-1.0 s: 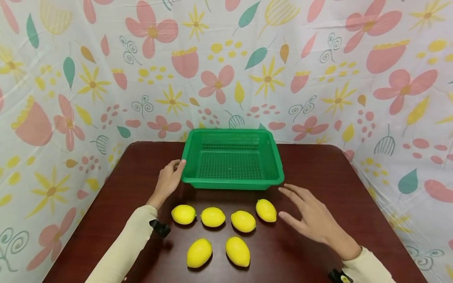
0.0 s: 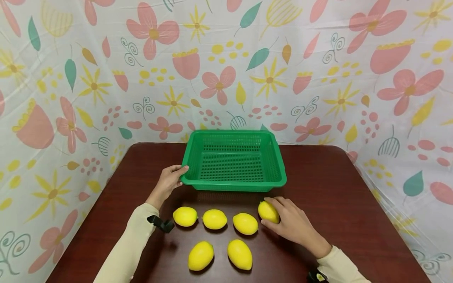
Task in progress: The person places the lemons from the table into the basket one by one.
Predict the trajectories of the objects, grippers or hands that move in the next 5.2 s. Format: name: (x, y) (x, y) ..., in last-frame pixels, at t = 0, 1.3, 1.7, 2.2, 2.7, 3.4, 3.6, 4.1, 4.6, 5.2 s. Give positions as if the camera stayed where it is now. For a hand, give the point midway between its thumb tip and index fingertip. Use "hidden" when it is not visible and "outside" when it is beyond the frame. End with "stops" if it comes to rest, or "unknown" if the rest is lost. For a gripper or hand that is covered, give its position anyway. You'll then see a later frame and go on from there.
yellow lemon: (268, 211) (271, 189) (264, 168) (256, 150) (253, 148) (250, 153) (249, 153) (253, 152) stops
right hand: (270, 210) (273, 188) (267, 167) (258, 149) (256, 148) (253, 152) (253, 153) (253, 148) (255, 154) (257, 196)

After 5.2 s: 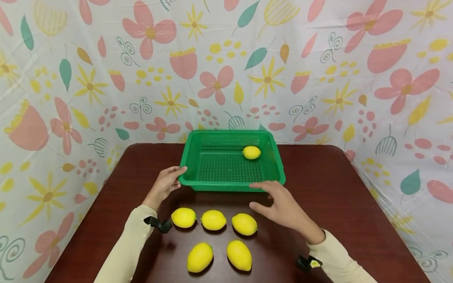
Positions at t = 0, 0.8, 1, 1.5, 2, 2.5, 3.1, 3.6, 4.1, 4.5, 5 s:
yellow lemon: (244, 224) (244, 224) (244, 223) (244, 223) (246, 220) (248, 209) (249, 176) (242, 155) (235, 148) (234, 151) (233, 154)
right hand: (256, 196) (248, 223) (248, 224) (247, 224) (249, 221) (251, 209) (253, 175) (245, 155) (240, 148) (238, 152) (238, 154)

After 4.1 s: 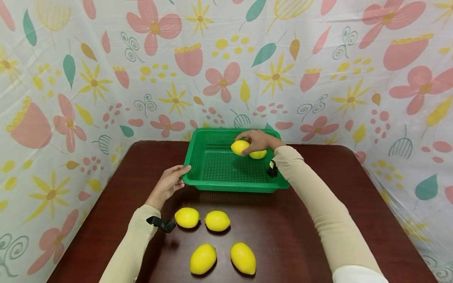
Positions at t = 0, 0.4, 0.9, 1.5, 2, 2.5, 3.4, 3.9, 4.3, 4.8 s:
yellow lemon: (243, 258) (243, 258) (243, 258) (243, 258) (243, 258) (243, 258) (243, 257) (243, 257) (244, 256) (247, 245)
right hand: (245, 147) (244, 151) (243, 153) (245, 148) (252, 175) (251, 207) (243, 255) (243, 259) (243, 259) (247, 246)

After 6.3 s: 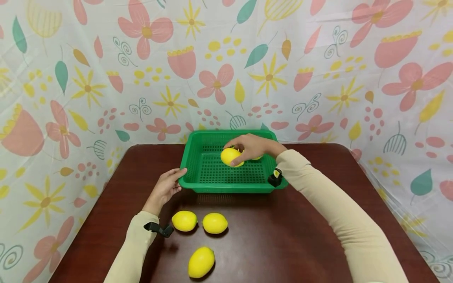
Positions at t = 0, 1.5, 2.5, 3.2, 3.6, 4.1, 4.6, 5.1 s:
yellow lemon: (231, 157) (221, 153) stops
right hand: (234, 157) (225, 154) (225, 144) (227, 175) (225, 207) (220, 223) stops

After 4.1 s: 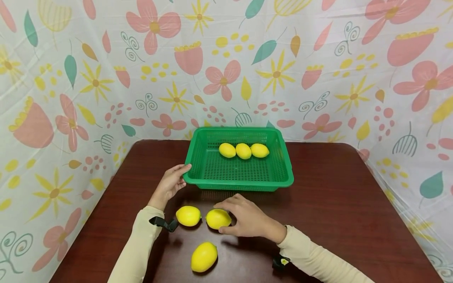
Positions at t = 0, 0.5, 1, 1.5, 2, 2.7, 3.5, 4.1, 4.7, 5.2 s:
yellow lemon: (218, 219) (217, 219) (218, 219) (218, 219) (219, 215) (230, 188) (249, 155) (254, 156) (256, 159) (261, 165)
right hand: (223, 220) (221, 223) (221, 222) (222, 222) (223, 219) (234, 190) (254, 156) (259, 156) stops

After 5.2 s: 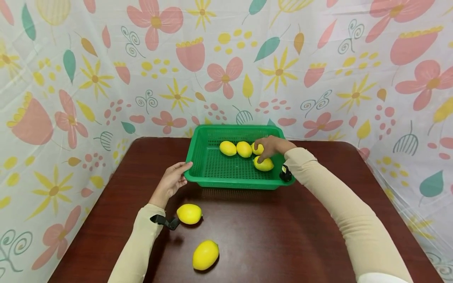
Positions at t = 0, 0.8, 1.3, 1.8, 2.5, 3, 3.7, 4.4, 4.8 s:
yellow lemon: (206, 255) (206, 255) (206, 255) (206, 255) (206, 255) (204, 256) (207, 253) (222, 226) (231, 207)
right hand: (263, 155) (263, 163) (252, 190) (232, 229) (210, 253) (207, 260) (210, 257) (224, 231) (234, 210)

